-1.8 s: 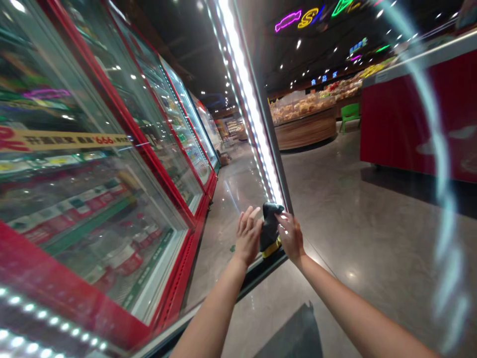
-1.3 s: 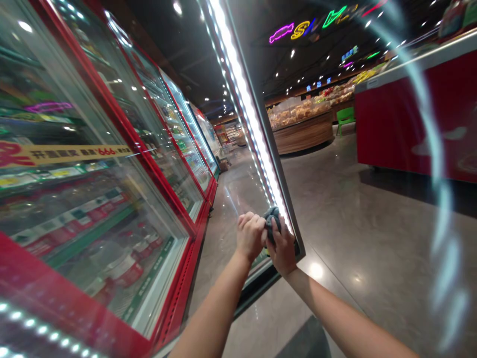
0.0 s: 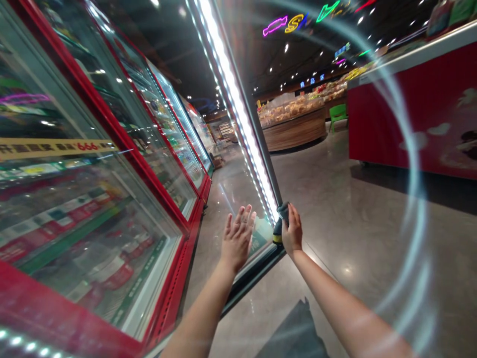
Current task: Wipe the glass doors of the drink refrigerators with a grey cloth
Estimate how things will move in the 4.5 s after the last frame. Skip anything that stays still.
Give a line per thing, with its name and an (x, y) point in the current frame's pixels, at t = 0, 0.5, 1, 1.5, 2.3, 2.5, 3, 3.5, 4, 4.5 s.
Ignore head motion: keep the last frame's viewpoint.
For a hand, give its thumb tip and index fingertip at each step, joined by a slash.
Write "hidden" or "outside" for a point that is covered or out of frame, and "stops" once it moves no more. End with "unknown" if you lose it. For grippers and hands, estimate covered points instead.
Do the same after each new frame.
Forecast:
grey and yellow cloth: (281, 221) (284, 228) (286, 224) (271, 197) (250, 201) (232, 236) (220, 255) (259, 234) (272, 205) (258, 149)
red-framed glass fridge door with glowing logo: (130, 109) (149, 122) (147, 122) (123, 114) (88, 124) (89, 130) (105, 126) (104, 138) (102, 137) (46, 115)
left hand: (250, 235)/(257, 214) (253, 235)/(260, 216) (251, 236)/(260, 217) (246, 240)/(255, 221) (215, 273)/(211, 251) (215, 276)/(204, 254) (203, 286)/(184, 269) (208, 288)/(196, 268) (228, 279)/(228, 258) (243, 212)/(249, 192)
right hand: (284, 215)/(286, 199) (284, 230)/(292, 215) (283, 229)/(290, 214) (271, 205)/(258, 196) (250, 219)/(242, 205) (237, 244)/(223, 243) (225, 266)/(207, 270) (260, 243)/(252, 229) (272, 217)/(259, 209) (261, 169)/(247, 154)

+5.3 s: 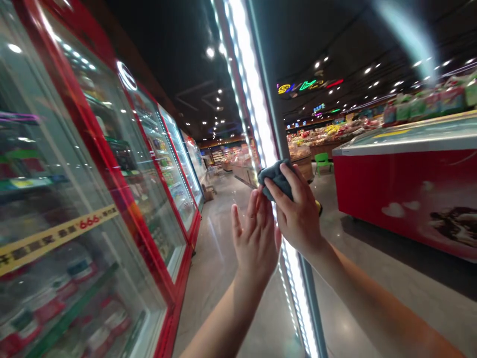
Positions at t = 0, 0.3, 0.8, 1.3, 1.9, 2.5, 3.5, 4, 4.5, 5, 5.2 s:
grey and yellow cloth: (277, 180) (258, 110) outside outside hidden hidden hidden hidden hidden hidden hidden
red-framed glass fridge door with glowing logo: (127, 199) (93, 166) outside outside hidden hidden hidden hidden hidden hidden hidden
left hand: (275, 226)/(274, 198) (257, 167)/(254, 126) outside outside unknown
right hand: (276, 199)/(263, 179) (258, 135)/(240, 102) outside outside unknown

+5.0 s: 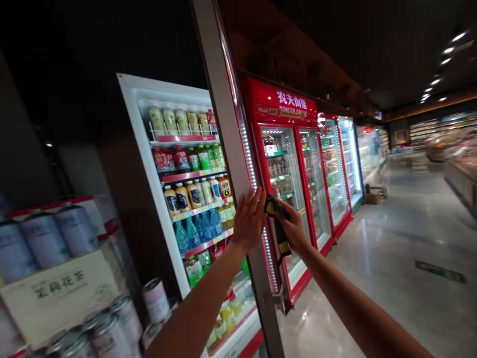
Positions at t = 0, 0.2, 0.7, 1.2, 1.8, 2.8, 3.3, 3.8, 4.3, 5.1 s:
grey and yellow cloth: (277, 221) (252, 229) (199, 229) (193, 195) (188, 174) (157, 145) (165, 150) (172, 156) (174, 155) (203, 147)
red-framed glass fridge door with glowing logo: (259, 239) (246, 239) (222, 237) (217, 225) (209, 200) stops
left hand: (265, 213)/(266, 191) (244, 213)/(241, 195) (196, 209)/(195, 195) (178, 195)/(176, 184) (169, 178)/(162, 168) (166, 182)/(162, 171) (167, 182)/(163, 171) (166, 182)/(162, 170) (166, 181)/(162, 170) (186, 175)/(187, 166)
right hand: (274, 211)/(273, 200) (246, 214)/(245, 203) (192, 212)/(193, 208) (186, 189)/(191, 185) (186, 169)/(184, 165) (151, 150)/(138, 144) (151, 151)/(145, 144) (163, 156)/(154, 149) (169, 158)/(161, 151) (199, 150)/(191, 142)

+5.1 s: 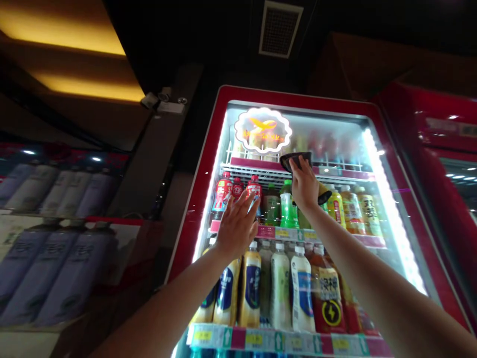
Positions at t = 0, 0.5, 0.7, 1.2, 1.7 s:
grey and yellow cloth: (301, 171) (317, 171) (310, 165) (341, 168) (372, 171)
left hand: (255, 221)/(263, 200) (276, 223)/(283, 200) (289, 216)/(297, 194) (313, 204)/(320, 184) (324, 209)/(334, 191)
right hand: (292, 176)/(282, 159) (302, 176)/(299, 160) (304, 175)/(295, 161) (332, 176)/(325, 162) (360, 175)/(355, 160)

